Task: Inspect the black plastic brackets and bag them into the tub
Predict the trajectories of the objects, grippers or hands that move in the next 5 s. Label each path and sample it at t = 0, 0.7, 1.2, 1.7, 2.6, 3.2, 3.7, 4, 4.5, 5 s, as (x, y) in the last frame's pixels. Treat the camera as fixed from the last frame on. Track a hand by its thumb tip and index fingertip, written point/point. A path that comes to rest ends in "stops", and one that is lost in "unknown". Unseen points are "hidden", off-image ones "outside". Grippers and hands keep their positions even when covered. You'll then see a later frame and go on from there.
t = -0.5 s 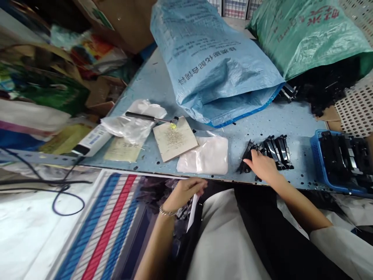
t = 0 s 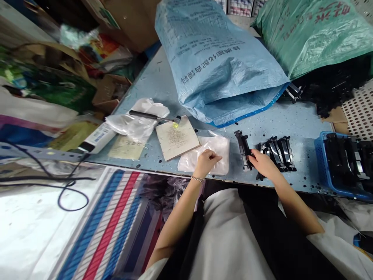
black plastic bracket: (244, 150) (230, 167) (224, 162) (184, 199) hidden hidden hidden hidden hidden hidden
black plastic bracket: (264, 151) (264, 151) (264, 151) (263, 160) (240, 163) (232, 157) (205, 186) (180, 192) hidden hidden
black plastic bracket: (275, 153) (275, 153) (275, 153) (275, 153) (275, 153) (275, 153) (275, 153) (272, 147) (259, 158) (230, 167)
clear plastic bag: (205, 156) (205, 155) (217, 155) (186, 195) hidden hidden hidden hidden hidden hidden
clear plastic bag: hidden hidden hidden (205, 155) (205, 156) (225, 156) (207, 182) (182, 191) hidden hidden
left hand: (218, 157)/(216, 160) (203, 158)/(210, 157) (228, 183)/(237, 169) (188, 199)/(186, 201) (216, 156)/(216, 156) (224, 174)/(234, 162) (202, 206)/(206, 196) (181, 193)/(182, 193) (220, 157)/(220, 161) (210, 158)/(215, 157)
right hand: (246, 157)/(246, 157) (233, 172)/(228, 172) (223, 169)/(225, 172) (268, 167)/(272, 164) (243, 171)/(240, 173) (232, 164)/(232, 168) (231, 189)/(224, 184) (268, 152)/(269, 144) (259, 167)/(266, 160) (237, 175)/(235, 176)

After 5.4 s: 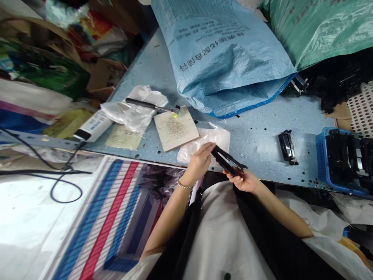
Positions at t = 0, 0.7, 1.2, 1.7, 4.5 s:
blue woven sack: (221, 56) (221, 56) (221, 56) (221, 56) (231, 27)
black plastic bracket: (228, 161) (181, 189) hidden hidden hidden
black plastic bracket: (287, 147) (285, 140) (264, 149) (247, 155) hidden
clear plastic bag: (206, 147) (182, 186) hidden hidden hidden
left hand: (211, 155)/(219, 145) (178, 191)/(184, 186) (223, 150)/(222, 152) (216, 149)/(217, 149) (215, 14)/(204, 14)
right hand: (231, 168)/(226, 170) (274, 146)/(277, 140) (269, 154)/(265, 151) (250, 165)/(249, 168) (337, 99)/(344, 86)

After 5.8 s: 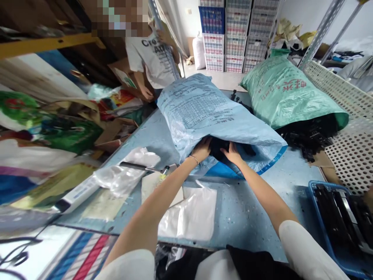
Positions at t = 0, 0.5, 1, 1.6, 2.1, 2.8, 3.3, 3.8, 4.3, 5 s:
blue woven sack: (214, 123) (211, 122) (208, 130) stops
black plastic bracket: hidden hidden hidden (254, 233) (239, 231) (238, 227) (239, 232) (237, 228) (248, 233) (277, 246)
black plastic bracket: hidden hidden (266, 171) (249, 200) (249, 200) (249, 200) (249, 200) (244, 187) (252, 229) (235, 221)
left hand: (211, 146)/(212, 138) (220, 143)/(216, 140) (230, 158)/(228, 153) (259, 225)/(253, 210) (245, 212)/(239, 203) (244, 207)/(238, 205) (244, 210)/(237, 205) (235, 213)/(234, 201) (257, 222)/(251, 205) (233, 205)/(227, 193)
right hand: (223, 148)/(230, 139) (232, 152)/(231, 145) (272, 181)/(274, 170) (262, 224)/(254, 221) (240, 238)/(242, 234) (235, 249)/(240, 244) (237, 247)/(242, 254) (253, 194)/(251, 180) (265, 217)/(262, 203) (229, 244)/(235, 234)

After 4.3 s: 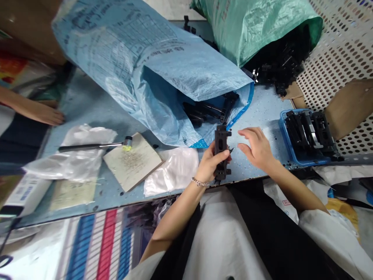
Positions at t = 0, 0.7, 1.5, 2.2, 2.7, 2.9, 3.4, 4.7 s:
black plastic bracket: (228, 162) (252, 153) stops
black plastic bracket: (221, 153) (208, 156) (227, 166) stops
black plastic bracket: hidden hidden (203, 146) (205, 154) (217, 163) (232, 165) stops
black plastic bracket: (229, 105) (229, 105) (229, 105) (229, 105) (229, 104) (221, 122) (219, 155) (223, 162)
left hand: (230, 151)/(226, 143) (209, 147)/(203, 141) (207, 135)/(211, 138) (200, 140)/(206, 142) (214, 156)/(212, 147) (207, 143)/(207, 138) (224, 151)/(225, 153) (220, 156)/(215, 148)
right hand: (238, 145)/(234, 136) (213, 178)/(218, 171) (214, 173)/(206, 173) (212, 176)/(218, 173) (222, 117)/(230, 106) (223, 130)/(222, 122) (225, 140)/(229, 140) (227, 139)/(228, 138)

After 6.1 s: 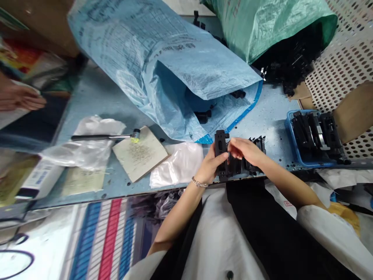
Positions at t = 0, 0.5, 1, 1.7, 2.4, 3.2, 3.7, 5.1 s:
black plastic bracket: (259, 149) (259, 149) (257, 140) (247, 147) stops
black plastic bracket: (249, 156) (249, 156) (248, 151) (240, 155) stops
black plastic bracket: (238, 164) (238, 164) (240, 154) (233, 158) stops
black plastic bracket: (231, 165) (231, 165) (231, 165) (231, 165) (231, 165) (231, 165) (213, 159) (181, 168)
black plastic bracket: (221, 154) (215, 151) (212, 166) (205, 145) (189, 178) (155, 221) hidden hidden
clear plastic bag: (177, 164) (177, 164) (177, 164) (175, 165) (170, 166) (162, 211) hidden hidden
clear plastic bag: hidden hidden hidden hidden hidden (175, 165) (175, 165) (187, 163)
left hand: (229, 152)/(224, 143) (218, 149)/(217, 147) (216, 153)/(223, 161) (192, 163)/(191, 164) (175, 167)/(180, 155) (152, 222)/(158, 209) (182, 184)/(187, 181) (197, 185)/(200, 172)
right hand: (229, 138)/(230, 153) (230, 164)/(233, 172) (244, 154)/(241, 139) (216, 158)/(212, 159) (208, 173)/(203, 190) (206, 179)/(197, 181) (226, 148)/(220, 147) (200, 168)/(204, 174)

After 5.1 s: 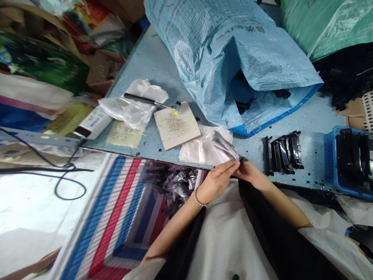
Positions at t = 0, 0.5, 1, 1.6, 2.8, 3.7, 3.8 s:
black plastic bracket: (283, 154) (283, 154) (283, 154) (283, 154) (258, 151) (238, 159) (236, 157)
black plastic bracket: (270, 156) (273, 155) (262, 156) (241, 155) hidden hidden hidden
black plastic bracket: (227, 151) (183, 191) hidden hidden hidden hidden hidden
clear plastic bag: (220, 148) (183, 187) hidden hidden hidden hidden hidden
left hand: (226, 172)/(238, 160) (185, 193)/(188, 184) (224, 147)/(225, 150) (210, 148)/(218, 147) (219, 153)/(218, 153) (211, 150)/(216, 142) (209, 151)/(216, 141)
right hand: (230, 157)/(231, 164) (272, 156)/(277, 152) (266, 162)/(267, 162) (240, 161)/(236, 162) (261, 157)/(253, 153) (239, 164)/(236, 165) (238, 163)/(233, 165)

